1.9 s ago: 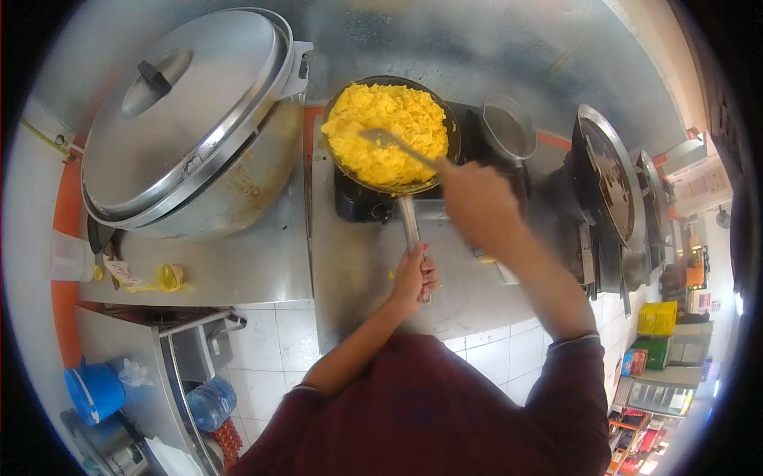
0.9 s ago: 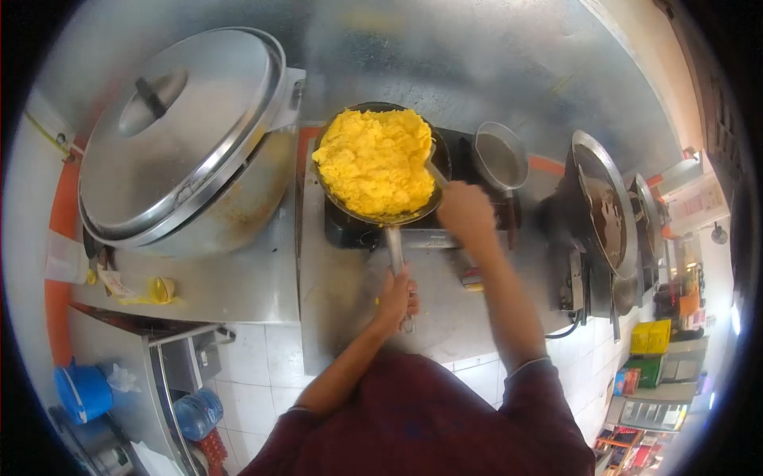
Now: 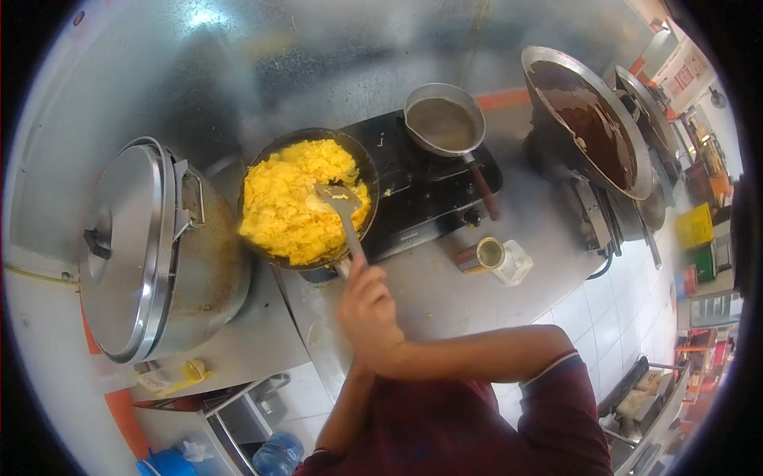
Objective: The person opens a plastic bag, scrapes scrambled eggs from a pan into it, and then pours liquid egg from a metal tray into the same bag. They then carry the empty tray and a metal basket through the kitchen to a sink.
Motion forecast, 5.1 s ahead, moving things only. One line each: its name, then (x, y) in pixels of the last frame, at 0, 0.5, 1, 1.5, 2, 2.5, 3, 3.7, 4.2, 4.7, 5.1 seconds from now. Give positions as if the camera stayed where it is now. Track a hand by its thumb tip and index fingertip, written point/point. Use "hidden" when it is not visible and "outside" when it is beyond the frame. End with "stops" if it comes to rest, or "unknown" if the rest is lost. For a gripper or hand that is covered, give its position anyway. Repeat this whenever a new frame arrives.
black frying pan with steel handle: (308, 199) (307, 198) (299, 203) (300, 206) (300, 204) (296, 208) (296, 210) (294, 213) (291, 215) (293, 212) (294, 208)
slotted spatula: (348, 224) (355, 236) (370, 193) (354, 178) (306, 208) (338, 211) (322, 217) (304, 213) (304, 200) (319, 153) (315, 169)
left hand: (386, 296)/(388, 286) (371, 304)/(379, 294) (359, 305)/(364, 303) (353, 309)/(358, 309) (353, 308)/(358, 306) (352, 311)/(358, 306) (350, 311)/(356, 307) (350, 313)/(356, 308) (345, 315)/(352, 312) (341, 316)/(344, 316) (342, 315)/(345, 312)
right hand: (371, 286)/(366, 254) (398, 312)/(391, 277) (437, 232)/(432, 217) (383, 185)/(382, 188) (356, 259)/(344, 229) (399, 255)/(378, 220) (401, 250)/(375, 217) (381, 241)/(359, 218) (373, 190)/(361, 180) (350, 136)/(345, 141) (368, 164)/(345, 154)

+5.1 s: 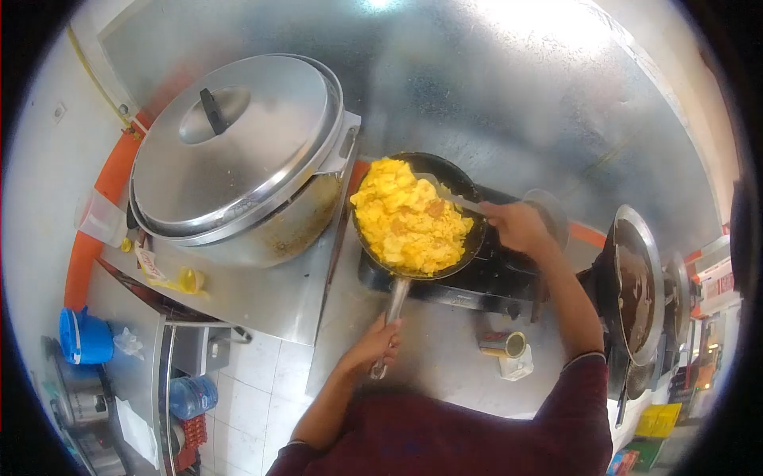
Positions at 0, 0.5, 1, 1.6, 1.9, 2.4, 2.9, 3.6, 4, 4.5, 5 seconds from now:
slotted spatula: (455, 199) (454, 244) (477, 189) (451, 202) (457, 211) (484, 198) (507, 194) (486, 186) (468, 197) (487, 209) (477, 244)
right hand: (497, 224)/(484, 204) (493, 304)/(483, 272) (518, 211)/(513, 208) (472, 206)/(466, 205) (483, 223)/(478, 219) (530, 237)/(530, 225) (536, 240)/(533, 230) (513, 215)/(510, 201) (503, 227)/(495, 211) (543, 254)/(533, 231) (524, 293)/(513, 264)

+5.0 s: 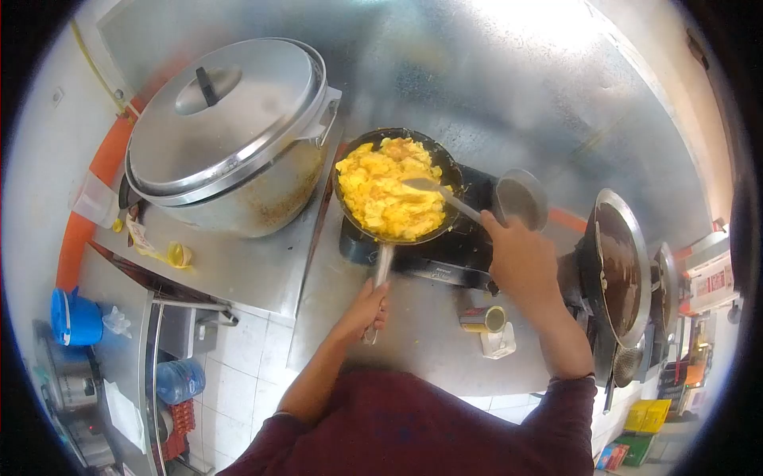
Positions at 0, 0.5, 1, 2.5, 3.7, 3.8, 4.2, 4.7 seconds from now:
black frying pan with steel handle: (398, 187) (389, 190) (386, 190) (434, 202) (377, 182) stops
slotted spatula: (449, 199) (409, 171) (402, 158) (421, 212) (375, 176) (367, 196) (365, 170) (370, 147)
right hand: (499, 248)/(486, 219) (446, 201)/(449, 198) (434, 173)/(435, 172) (393, 246)/(403, 233) (398, 217)/(400, 211) (398, 223)/(398, 215) (397, 199)/(392, 192) (397, 176)/(400, 175)

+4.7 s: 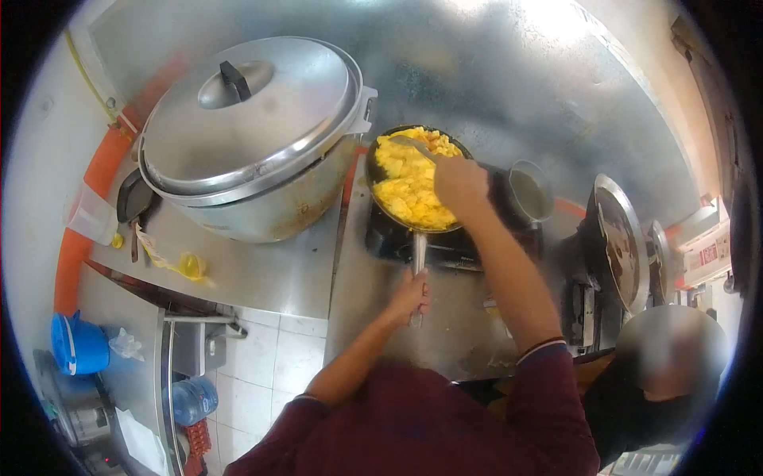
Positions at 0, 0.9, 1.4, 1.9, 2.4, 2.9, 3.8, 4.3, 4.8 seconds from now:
slotted spatula: (418, 148) (450, 163) (454, 175) (440, 209) (431, 212) (437, 209) (425, 210) (439, 206) (434, 213)
left hand: (427, 271)/(424, 274) (426, 269)/(423, 265) (426, 268)/(423, 273) (427, 270)/(424, 275) (425, 269)/(425, 275) (406, 268)/(403, 267) (426, 276)/(426, 277) stops
right hand: (446, 174)/(447, 173) (477, 190)/(474, 181) (478, 218)/(465, 195) (473, 244)/(462, 223) (460, 251)/(451, 228) (481, 253)/(471, 230) (466, 250)/(454, 229) (481, 245)/(465, 220) (477, 257)/(465, 230)

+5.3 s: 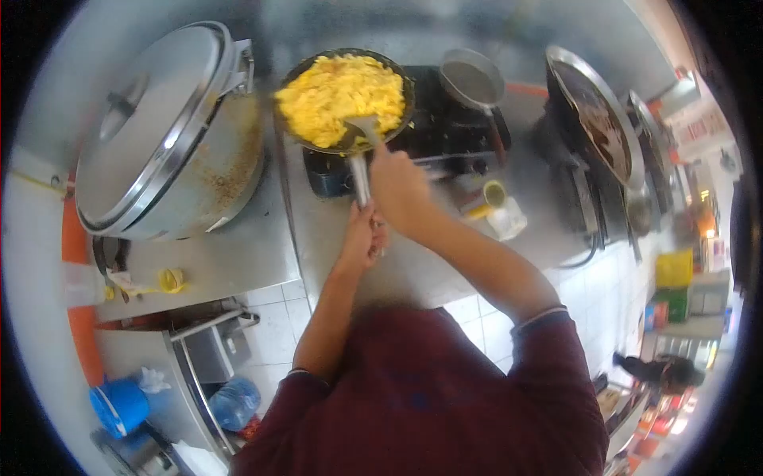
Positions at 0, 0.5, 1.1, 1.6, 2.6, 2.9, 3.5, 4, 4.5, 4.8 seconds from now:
black frying pan with steel handle: (345, 101) (358, 104) (361, 112) (361, 112) (361, 112) (361, 112) hidden hidden hidden hidden
slotted spatula: (370, 133) (386, 169) hidden hidden hidden hidden hidden hidden hidden hidden
left hand: (371, 203)/(372, 206) (357, 226)/(374, 228) (493, 359)/(482, 342) (493, 378)/(488, 378) (477, 336)/(476, 337) (539, 340)/(535, 336) (651, 380)/(646, 382) (625, 337)/(622, 334) (640, 342)/(638, 341) (658, 337)/(657, 336)
right hand: (382, 178)/(384, 151) (503, 276)/(496, 277) (501, 363)/(498, 370) (479, 372)/(483, 380) (493, 409)/(489, 409) (534, 410)/(532, 408) (560, 405)/(556, 405) (592, 399)/(590, 400) (635, 384)/(635, 381) (650, 372)/(645, 374)

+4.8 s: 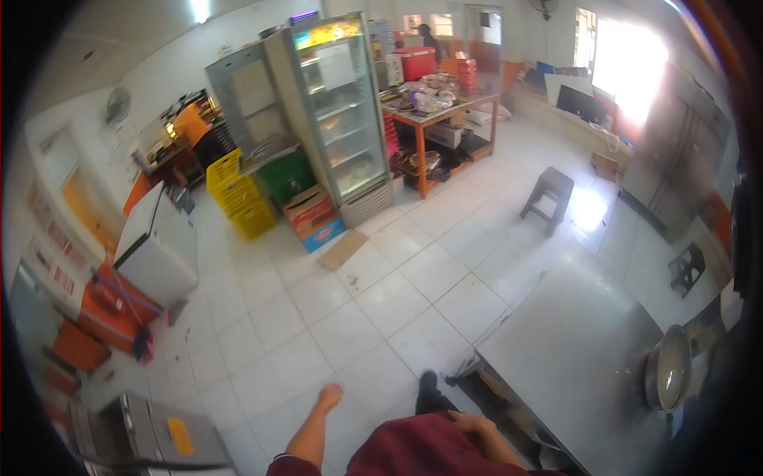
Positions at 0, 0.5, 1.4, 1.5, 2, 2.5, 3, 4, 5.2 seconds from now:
rectangular metal tray: hidden (386, 98) (386, 98) (386, 98) (386, 98) (387, 96) (388, 91) (430, 76) (436, 94)
left hand: (341, 389)/(341, 391) (360, 318)/(360, 321) (396, 121)/(397, 124) (402, 116)/(402, 120) (387, 100)/(388, 103) (379, 99)/(377, 103) (379, 96)/(378, 99) (422, 78)/(419, 83) (436, 95)/(436, 99)
right hand: (445, 424)/(449, 411) (433, 216)/(437, 224) (458, 196)/(457, 201) (461, 188)/(461, 193) (490, 135)/(491, 138) (476, 120)/(477, 123) (480, 123)/(482, 127) (444, 70)/(442, 75) (449, 84)/(446, 85)

